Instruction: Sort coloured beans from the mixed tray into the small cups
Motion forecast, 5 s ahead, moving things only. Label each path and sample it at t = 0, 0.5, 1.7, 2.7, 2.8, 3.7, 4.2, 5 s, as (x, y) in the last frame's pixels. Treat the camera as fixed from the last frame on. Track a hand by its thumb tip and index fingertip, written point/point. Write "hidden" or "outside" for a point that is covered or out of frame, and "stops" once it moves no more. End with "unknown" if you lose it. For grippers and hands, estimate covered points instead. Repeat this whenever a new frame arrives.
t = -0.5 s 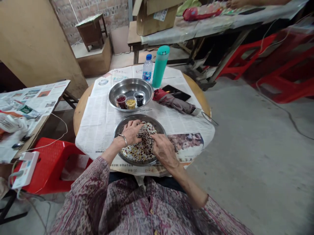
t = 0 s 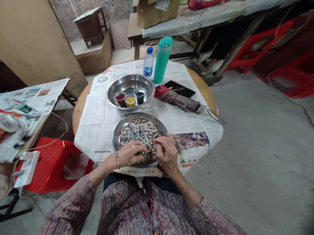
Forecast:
left hand: (143, 155)/(148, 154) (137, 136)/(136, 129) (149, 146)/(152, 133) (145, 144)/(149, 132) (150, 150)/(155, 136) (148, 141)/(151, 132) (139, 156)/(144, 157) (148, 146)/(153, 145)
right hand: (159, 143)/(153, 142) (160, 142)/(154, 142) (160, 141)/(155, 138) stops

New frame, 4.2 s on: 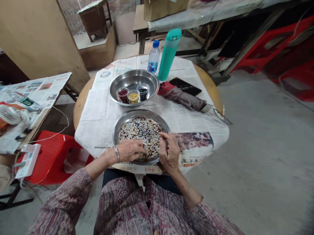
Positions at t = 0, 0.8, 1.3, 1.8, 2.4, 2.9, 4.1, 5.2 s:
left hand: (139, 153)/(144, 154) (149, 143)/(153, 143) (131, 140)/(131, 139) (142, 128)/(148, 128) (143, 145)/(144, 145) (124, 144)/(125, 145) (117, 143)/(124, 141) (118, 145)/(125, 143)
right hand: (162, 140)/(158, 134) (162, 139)/(157, 135) (161, 140)/(158, 135) (161, 140)/(157, 135) (162, 139)/(158, 135) (149, 147)/(145, 148) (139, 132)/(138, 129) (126, 139)/(125, 137)

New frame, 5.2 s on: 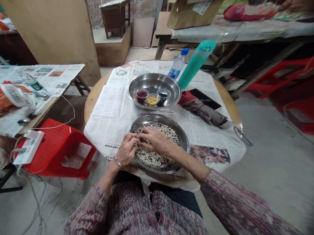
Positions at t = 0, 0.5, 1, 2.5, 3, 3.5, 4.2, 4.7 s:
left hand: (132, 146)/(140, 145) (133, 146)/(141, 145) (133, 146)/(140, 146) (133, 144)/(141, 136) stops
right hand: (141, 142)/(139, 139) (152, 147)/(150, 147) (148, 139)/(144, 139) (159, 137)/(152, 135) (162, 144)/(158, 147) (162, 145)/(157, 145) (147, 145)/(143, 146) (157, 136)/(152, 136)

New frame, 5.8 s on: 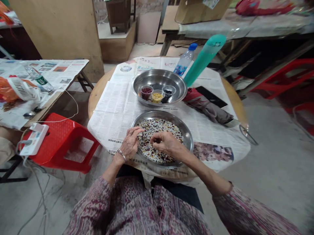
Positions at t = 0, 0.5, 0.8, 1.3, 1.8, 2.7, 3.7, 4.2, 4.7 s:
right hand: (155, 145)/(150, 146) (152, 132)/(144, 131) (144, 134)/(142, 132) (163, 141)/(159, 138) (170, 157)/(163, 159) (152, 156)/(145, 157) (143, 133)/(140, 132) (150, 148)/(147, 146) (174, 141)/(171, 140)

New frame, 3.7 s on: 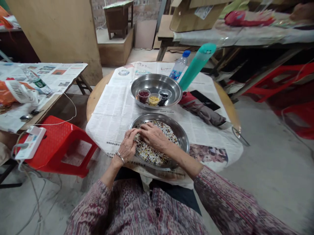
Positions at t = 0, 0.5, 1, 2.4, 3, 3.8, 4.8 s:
small red bean: hidden hidden hidden hidden (151, 100) (146, 91) hidden
left hand: (133, 142)/(141, 130) (133, 142)/(142, 130) (136, 142)/(143, 135) (171, 152)/(169, 151) (150, 100)/(151, 104) (144, 90)/(145, 94) (165, 137)/(165, 125)
right hand: (141, 134)/(139, 134) (148, 150)/(146, 148) (171, 142)/(169, 141) (178, 149)/(174, 142) (178, 149)/(174, 140) stops

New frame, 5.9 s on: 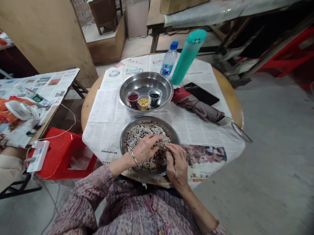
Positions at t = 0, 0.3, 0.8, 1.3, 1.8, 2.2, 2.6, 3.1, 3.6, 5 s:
left hand: (155, 146)/(161, 140) (151, 148)/(152, 133) (152, 164)/(157, 162) (149, 146)/(153, 135) (147, 151)/(150, 153) (145, 159)/(150, 161) (152, 148)/(156, 139) (147, 157)/(152, 160) (150, 142)/(155, 143) (149, 137)/(150, 135)

